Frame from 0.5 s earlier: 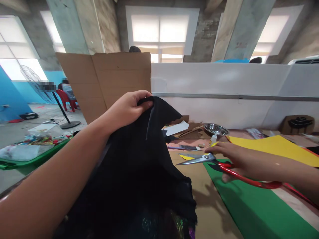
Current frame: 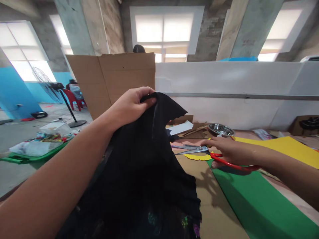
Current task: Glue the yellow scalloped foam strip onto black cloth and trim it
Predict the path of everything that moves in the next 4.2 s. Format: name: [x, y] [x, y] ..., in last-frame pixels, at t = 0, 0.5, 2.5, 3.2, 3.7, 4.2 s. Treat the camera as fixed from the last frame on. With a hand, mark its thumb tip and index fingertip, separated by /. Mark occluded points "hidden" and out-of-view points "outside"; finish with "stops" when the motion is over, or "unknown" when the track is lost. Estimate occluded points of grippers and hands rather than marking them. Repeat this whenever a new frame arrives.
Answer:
red and yellow handled scissors: [205, 159] [190, 156] [186, 161] [184, 161] [181, 167] hidden
black printed T-shirt cloth: [142, 179] [141, 186] [132, 198] [132, 199] stops
left hand: [157, 102]/[157, 103] [161, 101]/[162, 103] [161, 154]/[162, 156] [163, 150]/[164, 153] [161, 148]/[161, 151] [152, 160]/[158, 152]

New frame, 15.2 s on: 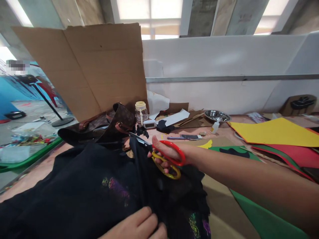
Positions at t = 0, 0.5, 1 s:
red and yellow handled scissors: [159, 153] [166, 152] [169, 152]
right hand: [152, 136]/[151, 158] [154, 140]/[155, 156] [158, 147]/[164, 156]

